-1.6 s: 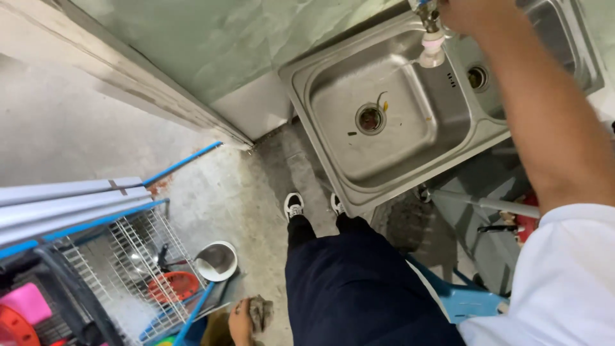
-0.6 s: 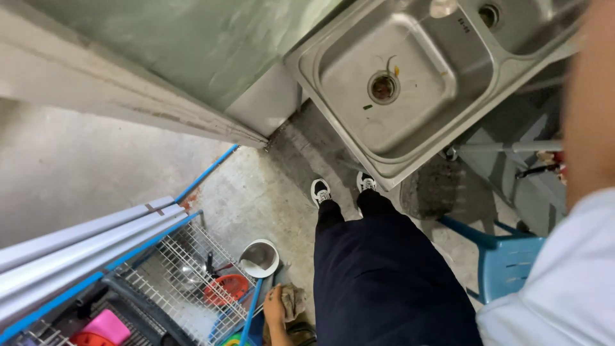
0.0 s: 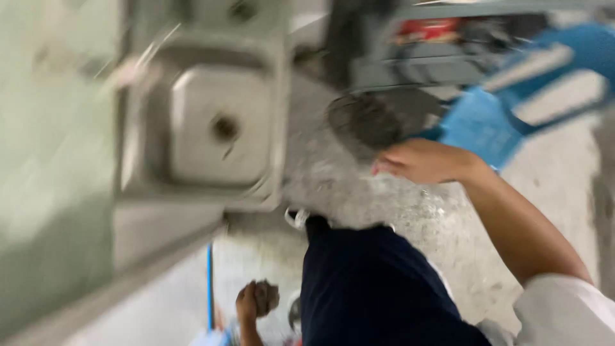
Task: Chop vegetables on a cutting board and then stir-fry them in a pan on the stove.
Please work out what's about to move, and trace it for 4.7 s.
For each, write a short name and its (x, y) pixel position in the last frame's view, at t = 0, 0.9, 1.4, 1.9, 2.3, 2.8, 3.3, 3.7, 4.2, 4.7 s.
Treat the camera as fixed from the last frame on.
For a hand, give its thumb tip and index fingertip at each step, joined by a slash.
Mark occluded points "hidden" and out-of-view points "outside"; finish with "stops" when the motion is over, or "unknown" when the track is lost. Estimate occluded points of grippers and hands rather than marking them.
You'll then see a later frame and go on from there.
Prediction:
gray-brown cloth: (265, 297) (440, 216) outside outside outside outside outside outside outside outside
left hand: (252, 278)/(255, 281) (457, 203)/(438, 200) outside outside outside outside outside outside outside outside
right hand: (382, 170)/(376, 173) outside outside outside outside outside outside outside outside outside

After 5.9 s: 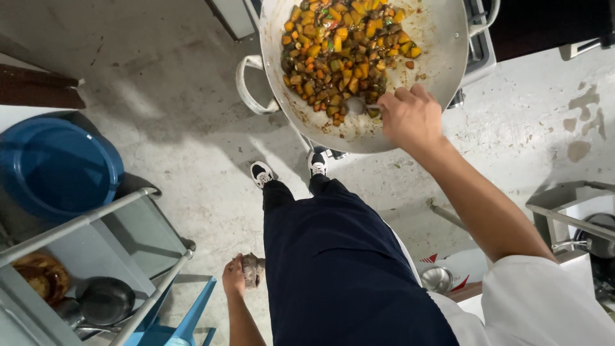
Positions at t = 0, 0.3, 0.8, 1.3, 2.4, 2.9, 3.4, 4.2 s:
gray-brown cloth: (251, 270) (252, 270) (249, 264) (268, 297) outside outside outside outside
small metal spoon: (368, 107) (371, 103) (404, 145) outside outside outside outside outside
left hand: (240, 254)/(236, 260) (240, 254)/(236, 261) (238, 249)/(236, 255) (249, 287)/(254, 289) outside unknown
right hand: (392, 108)/(385, 105) (396, 103)/(390, 102) (431, 137)/(431, 132) outside outside outside outside outside

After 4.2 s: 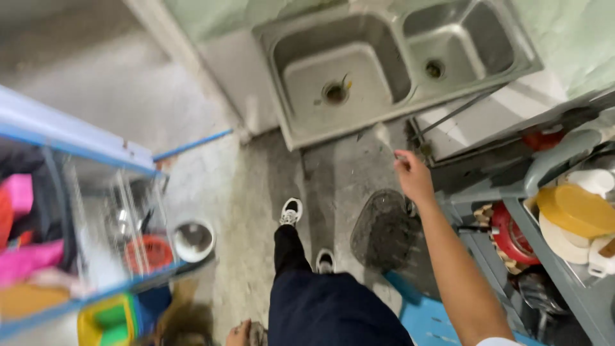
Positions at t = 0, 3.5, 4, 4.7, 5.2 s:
gray-brown cloth: (257, 334) hidden outside outside outside
right hand: (395, 162)/(397, 153) outside outside outside outside

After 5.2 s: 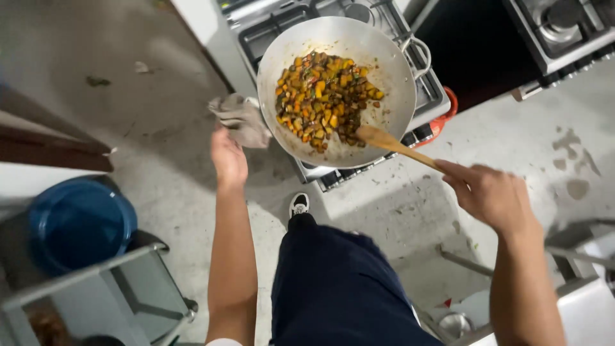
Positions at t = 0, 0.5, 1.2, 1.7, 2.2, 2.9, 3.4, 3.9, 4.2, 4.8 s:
gray-brown cloth: (241, 120) (248, 116) hidden hidden hidden (237, 110) (235, 109) (236, 112) (240, 120) (242, 121)
wooden spoon: (404, 150) (337, 106) hidden hidden (407, 124) (373, 47) (307, 88) (371, 134) (322, 96) (298, 98)
two-handled metal wok with vegetables: (336, 92) (341, 96) hidden hidden (347, 119) (335, 97) (336, 98) (333, 98) (334, 95) (338, 95)
left hand: (221, 130)/(228, 113) (249, 108)/(230, 109) unknown
right hand: (448, 172)/(445, 154) (370, 129)/(365, 121) (418, 152)/(412, 155) unknown

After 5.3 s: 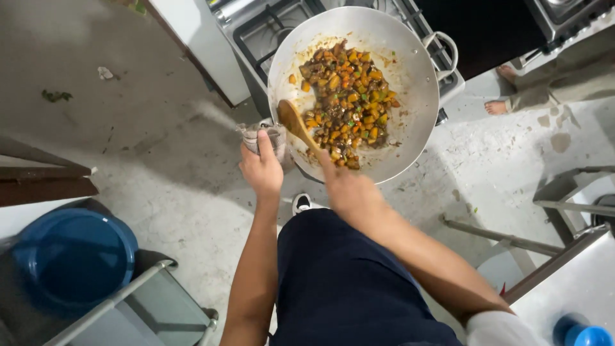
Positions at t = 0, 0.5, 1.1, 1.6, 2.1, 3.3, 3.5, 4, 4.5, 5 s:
wooden spoon: (303, 133) (336, 130) (369, 182) (418, 141) (393, 114) (377, 101) (398, 160) (420, 151) (431, 94) (417, 56)
right hand: (338, 183)/(328, 150) (374, 177)/(360, 145) (416, 210)/(390, 191) (460, 166)/(442, 147) (440, 128)/(434, 122) (442, 82)/(416, 84) (465, 157)/(431, 151) (469, 153)/(441, 143) (473, 117)/(463, 106) (465, 71)/(453, 69)

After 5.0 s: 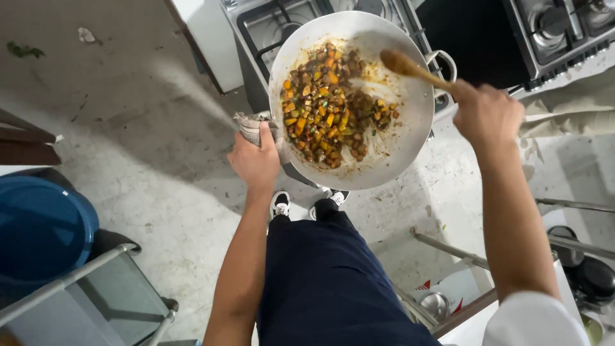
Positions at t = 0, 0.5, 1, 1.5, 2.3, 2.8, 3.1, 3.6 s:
wooden spoon: (419, 73) (415, 97) (388, 131) (375, 122) (387, 125) (396, 120) (396, 125) (412, 113)
right hand: (462, 95)/(451, 91) (458, 119)/(448, 114) (431, 162)/(414, 142) (411, 158)/(400, 140) (418, 169)/(407, 143) (422, 160)/(412, 136) (425, 164)/(414, 141) (447, 155)/(430, 129)

